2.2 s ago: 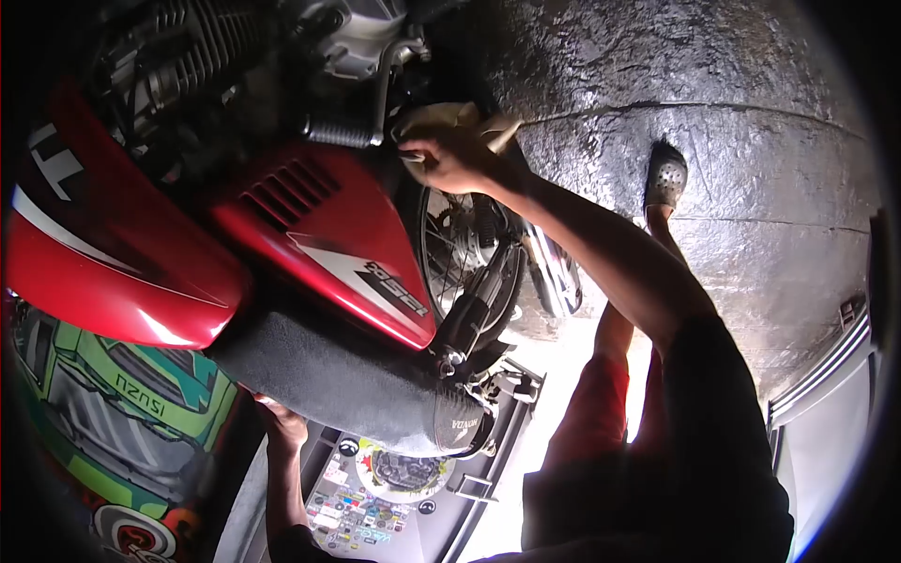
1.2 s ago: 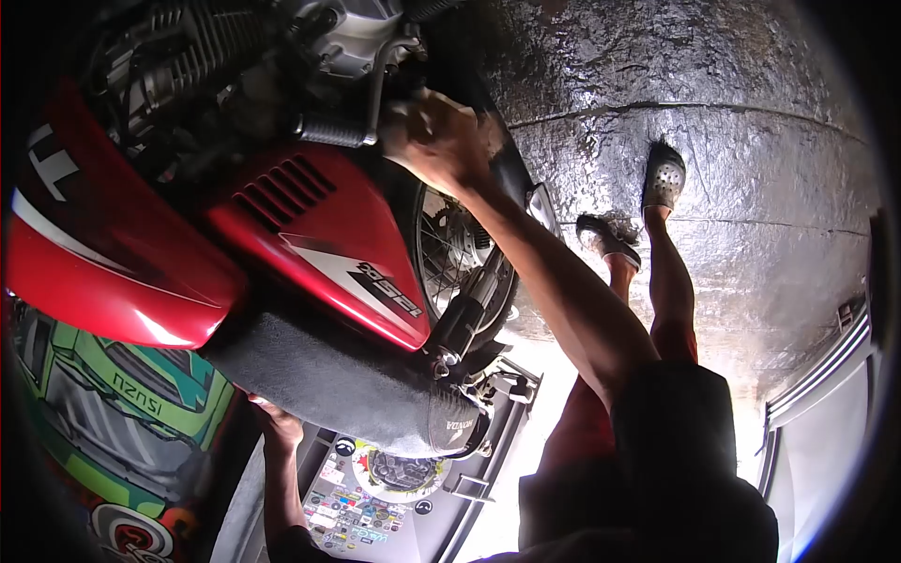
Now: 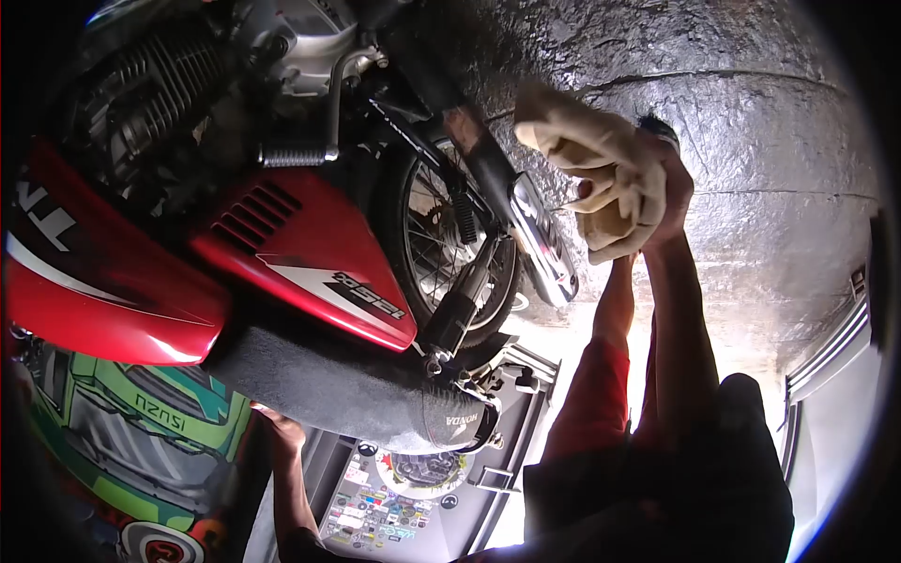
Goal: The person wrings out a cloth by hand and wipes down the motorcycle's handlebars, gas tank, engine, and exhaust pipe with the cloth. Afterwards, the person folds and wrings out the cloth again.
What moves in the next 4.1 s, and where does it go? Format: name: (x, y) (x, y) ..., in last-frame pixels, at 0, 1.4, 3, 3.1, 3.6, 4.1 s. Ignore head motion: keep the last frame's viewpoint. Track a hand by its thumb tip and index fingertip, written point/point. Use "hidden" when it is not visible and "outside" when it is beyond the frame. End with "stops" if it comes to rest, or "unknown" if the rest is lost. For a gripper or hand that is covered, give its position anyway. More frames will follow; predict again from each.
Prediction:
beige cloth: (597, 169) (252, 14) hidden (588, 248) (675, 526) (586, 519)
left hand: (272, 399)/(257, 381) (257, 406)/(234, 364) unknown
right hand: (641, 138)/(617, 151) (251, 53)/(236, 31) unknown

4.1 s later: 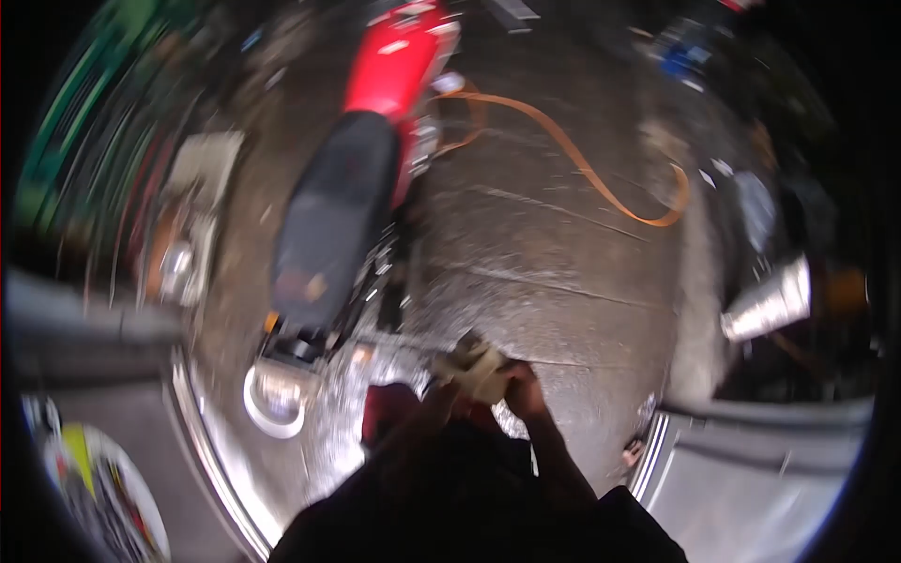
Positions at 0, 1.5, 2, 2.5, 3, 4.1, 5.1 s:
beige cloth: (476, 370) (184, 359) (201, 320) (201, 301) (165, 248) (229, 406) (298, 437)
left hand: (456, 372)/(464, 378) (176, 368)/(172, 343) (189, 316)/(198, 311) (178, 316)/(186, 311) (147, 268)/(138, 238) (154, 303)/(161, 296) (242, 381)/(267, 386)
right hand: (503, 374)/(488, 368) (213, 391)/(212, 376) (205, 319)/(216, 318) (211, 300)/(222, 300) (202, 257)/(201, 244) (293, 459)/(275, 436) (343, 480)/(349, 459)

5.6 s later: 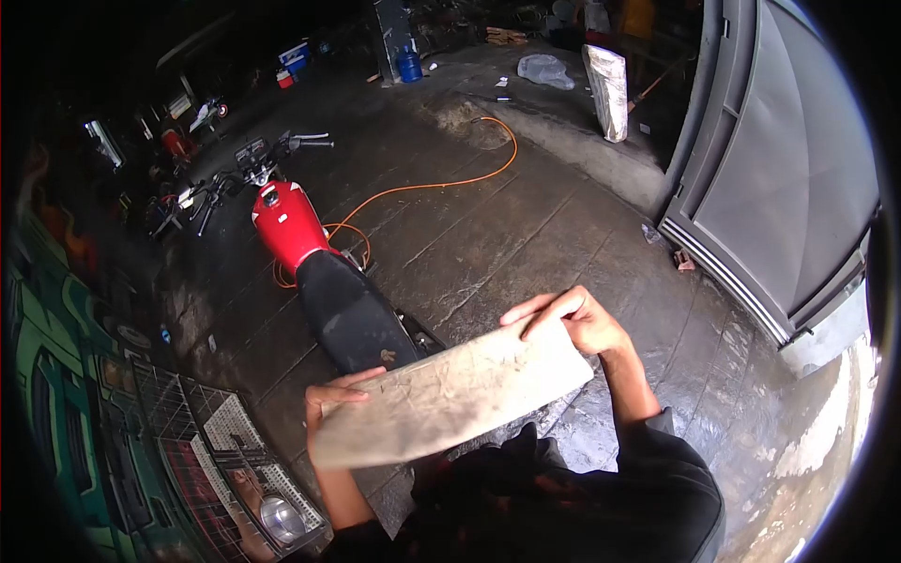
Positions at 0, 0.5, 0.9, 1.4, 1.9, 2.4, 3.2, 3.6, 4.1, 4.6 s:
beige cloth: (453, 394) (454, 377) (461, 377) (481, 398) (438, 406) (477, 427) (499, 344) (578, 325) (615, 345) (639, 402)
left hand: (360, 401)/(360, 384) (366, 390)/(387, 375) (437, 381)/(453, 365) (492, 421)/(479, 370) (424, 385)/(424, 376) (490, 389)/(487, 380) (487, 346)/(486, 333) (587, 349)/(580, 346) (597, 379)/(618, 344) (577, 413)/(715, 347)
right hand: (540, 338)/(527, 334) (532, 319)/(504, 335) (461, 407)/(470, 388) (490, 396)/(474, 393) (523, 359)/(463, 377) (483, 441)/(453, 466) (503, 367)/(505, 359) (584, 323)/(578, 305) (613, 364)/(614, 331) (656, 379)/(647, 376)

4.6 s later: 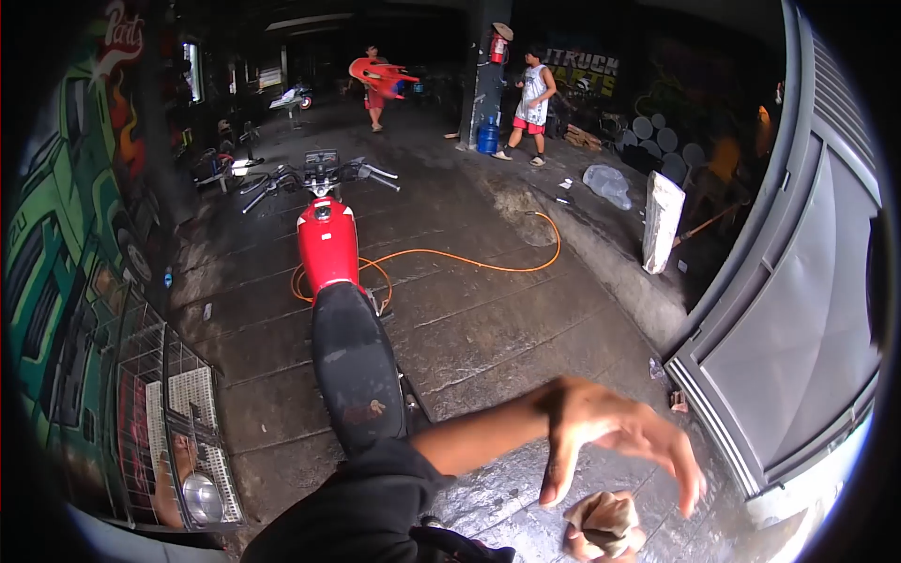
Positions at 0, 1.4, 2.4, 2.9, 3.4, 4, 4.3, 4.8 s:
beige cloth: (608, 521) (578, 542) (586, 490) (572, 465) (568, 486) (594, 536) (596, 524) (585, 475)
left hand: (562, 517)/(688, 490) outside (644, 450)/(647, 456) (581, 428)/(587, 427) (578, 443)/(585, 443) (613, 524)/(624, 514) (615, 512)/(606, 500) (574, 476)/(573, 474)
right hand: (629, 505)/(621, 501) (559, 522)/(554, 523) (552, 503)/(556, 506) (562, 474)/(566, 471) (566, 494)/(573, 498) (612, 518)/(593, 549) (608, 526)/(584, 528) (571, 488)/(575, 483)

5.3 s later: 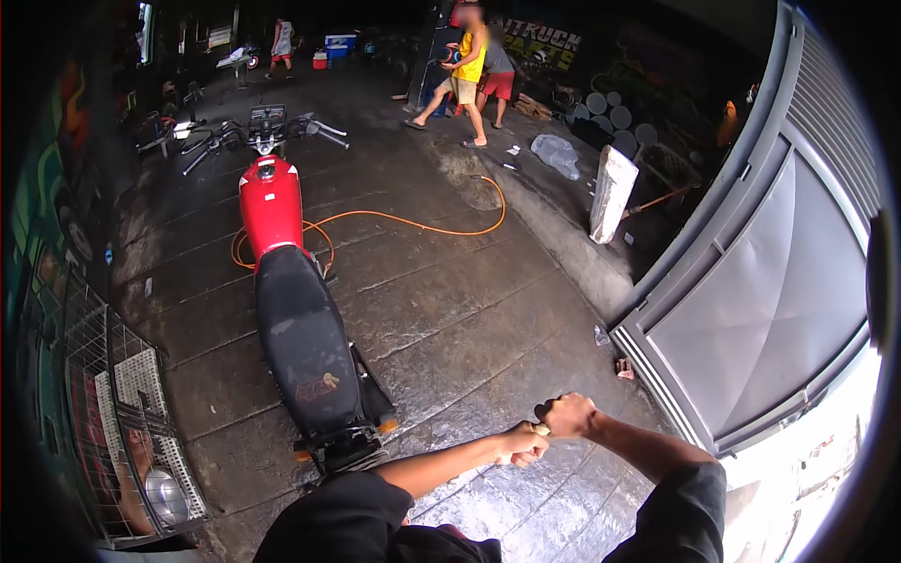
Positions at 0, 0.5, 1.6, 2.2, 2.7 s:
beige cloth: (542, 428) (542, 447) (554, 505) (526, 460) (519, 453)
left hand: (544, 453)/(535, 445) (545, 472)/(537, 466) (563, 498)/(554, 487) (516, 473)/(514, 471) (525, 470)/(515, 472)
right hand: (546, 430)/(549, 417) (542, 442)/(548, 432) (541, 505)/(545, 506) (524, 476)/(527, 468) (520, 464)/(526, 442)

